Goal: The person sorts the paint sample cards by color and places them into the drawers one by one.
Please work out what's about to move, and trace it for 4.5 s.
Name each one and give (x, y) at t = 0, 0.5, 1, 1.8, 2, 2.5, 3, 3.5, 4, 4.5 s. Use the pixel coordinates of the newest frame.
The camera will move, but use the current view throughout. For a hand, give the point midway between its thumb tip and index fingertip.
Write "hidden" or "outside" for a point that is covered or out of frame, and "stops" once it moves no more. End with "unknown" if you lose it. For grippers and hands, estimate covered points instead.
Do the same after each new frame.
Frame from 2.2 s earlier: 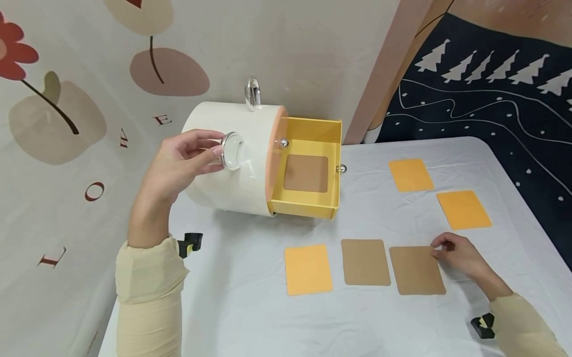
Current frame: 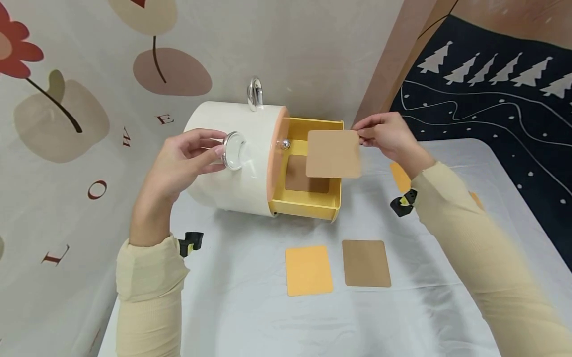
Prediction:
brown paint sample card: (333, 154) (310, 160) (302, 183) stops
brown paint sample card: (366, 263) (366, 263) (366, 263) (366, 263) (366, 263) (366, 263) (366, 263) (368, 262) (369, 256) (381, 218)
right hand: (348, 131) (325, 137) (328, 137) (358, 184) (364, 211) (372, 245) (374, 250) (380, 243) (382, 236) (397, 197)

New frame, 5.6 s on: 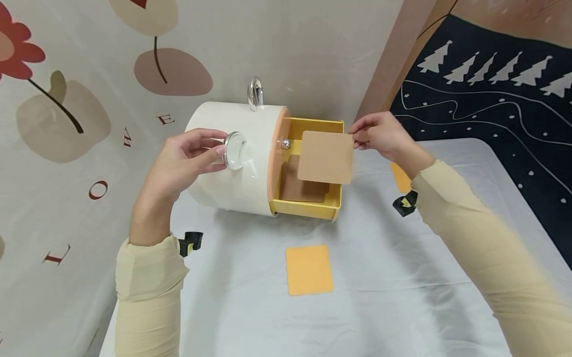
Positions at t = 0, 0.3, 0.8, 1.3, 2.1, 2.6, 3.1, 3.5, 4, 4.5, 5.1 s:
brown paint sample card: (325, 158) (312, 163) (308, 172) (300, 179) (300, 179) (300, 179) (300, 179) hidden hidden hidden hidden
yellow drawer: (309, 169) (309, 169) (309, 169) (309, 169) (309, 168) (306, 167) (294, 167) (287, 167) (282, 169) stops
right hand: (344, 134) (329, 140) (328, 145) (344, 148) (338, 166) (332, 165) (309, 165) (294, 163) (285, 166) (286, 180) (282, 179)

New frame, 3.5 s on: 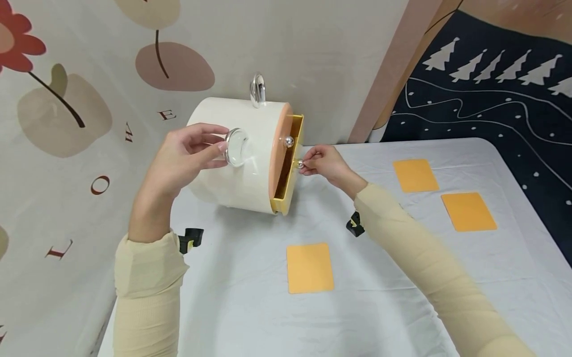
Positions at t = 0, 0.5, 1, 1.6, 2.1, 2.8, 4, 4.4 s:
green drawer: hidden (287, 185) (287, 185) (286, 186) (287, 185) (303, 178) (310, 180) (310, 180)
right hand: (296, 161) (287, 164) (287, 178) (283, 177) (284, 177) (319, 183) (398, 181) unknown

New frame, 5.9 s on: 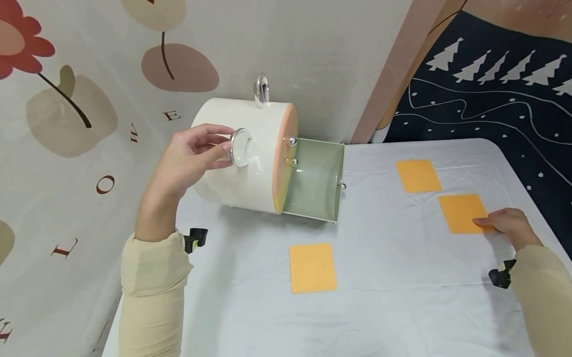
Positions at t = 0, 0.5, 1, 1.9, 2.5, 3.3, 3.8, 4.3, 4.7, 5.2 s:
orange paint sample card: (465, 213) (465, 203) (465, 194) (352, 162) (316, 170) (315, 187) stops

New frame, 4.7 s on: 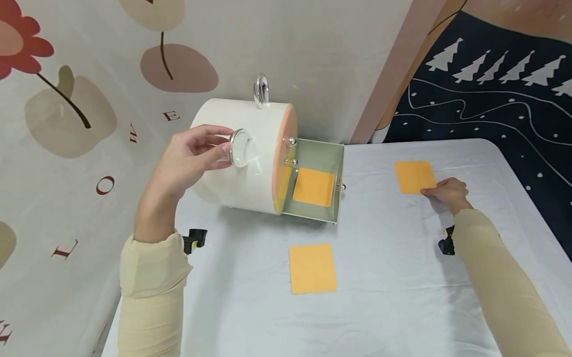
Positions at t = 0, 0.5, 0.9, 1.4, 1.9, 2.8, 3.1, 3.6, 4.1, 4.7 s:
orange paint sample card: (416, 178) (413, 180) (417, 180) (397, 154) (352, 155) (313, 192) stops
right hand: (425, 191) (424, 190) (428, 187) (409, 159) (365, 158) (334, 179) (342, 174) (348, 208) (328, 247) (320, 256)

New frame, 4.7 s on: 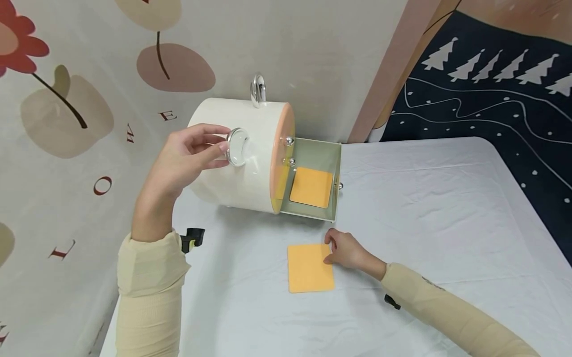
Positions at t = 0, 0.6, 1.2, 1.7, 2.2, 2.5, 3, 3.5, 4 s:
orange paint sample card: (311, 268) (315, 270) (344, 222) (338, 176) (316, 180) (313, 183) stops
right hand: (318, 255) (325, 247) (356, 199) (356, 157) (329, 159) (324, 162) (331, 161) (344, 175) (336, 188)

